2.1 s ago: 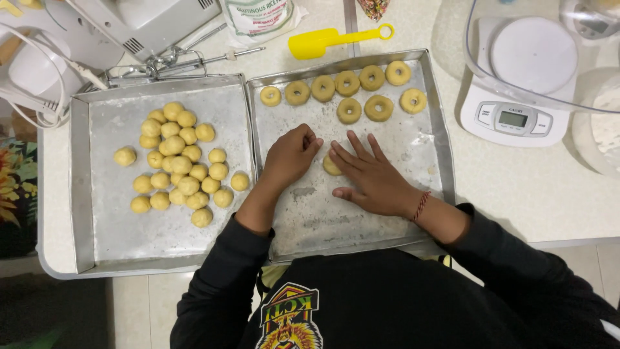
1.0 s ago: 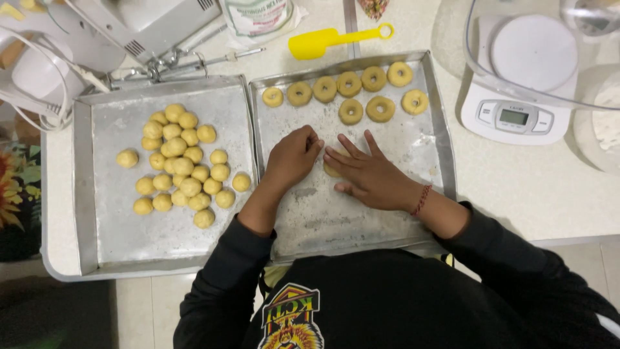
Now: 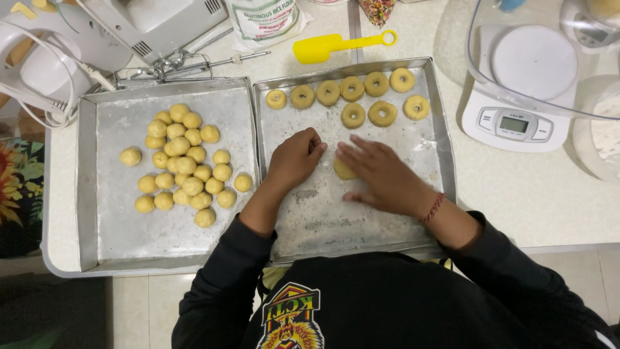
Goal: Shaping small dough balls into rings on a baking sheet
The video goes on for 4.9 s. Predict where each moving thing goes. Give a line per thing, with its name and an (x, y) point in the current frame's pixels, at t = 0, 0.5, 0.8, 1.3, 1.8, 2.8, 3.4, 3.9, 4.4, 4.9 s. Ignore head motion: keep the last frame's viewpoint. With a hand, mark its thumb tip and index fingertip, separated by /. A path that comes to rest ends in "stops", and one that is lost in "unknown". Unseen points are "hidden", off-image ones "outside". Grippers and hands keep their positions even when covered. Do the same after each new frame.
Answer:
left hand: (321, 146)/(319, 150) (322, 147)/(319, 150) (322, 147)/(320, 150) (322, 145)/(320, 150) (321, 147)/(319, 150) (331, 159)/(329, 153) (334, 172)/(339, 158) (334, 172)/(344, 151) (336, 176)/(337, 155) (336, 174)/(337, 151)
right hand: (339, 202)/(338, 154) (344, 198)/(336, 155) (343, 204)/(335, 160) (346, 194)/(343, 141) (341, 200)/(339, 145) (347, 185)/(346, 166) (341, 173)/(347, 171) (349, 178)/(353, 151) (351, 177)/(352, 160) (353, 180)/(348, 163)

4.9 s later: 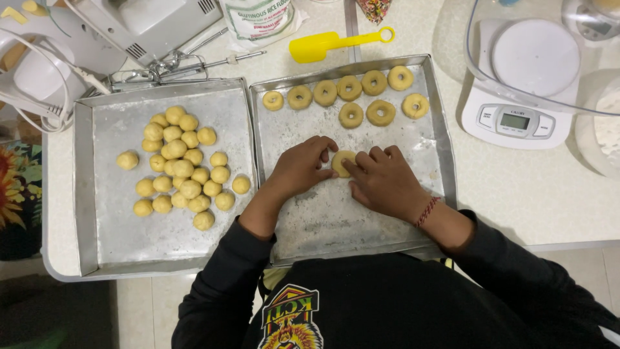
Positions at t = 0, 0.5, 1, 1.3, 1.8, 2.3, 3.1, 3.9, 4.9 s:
left hand: (334, 176)/(335, 152) (339, 174)/(341, 158) (349, 159)/(343, 152) (349, 161)/(345, 157) (350, 160)/(348, 155) (348, 163)/(348, 156) (346, 158)/(343, 154) (350, 155)/(350, 151) (351, 160)/(351, 155)
right hand: (352, 182)/(346, 164) (353, 172)/(352, 156) (349, 161)/(347, 151) (349, 164)/(348, 157) (350, 160)/(349, 154) (352, 160)/(350, 158) (348, 163)/(348, 162) (352, 155)/(353, 149) (355, 157)/(350, 145)

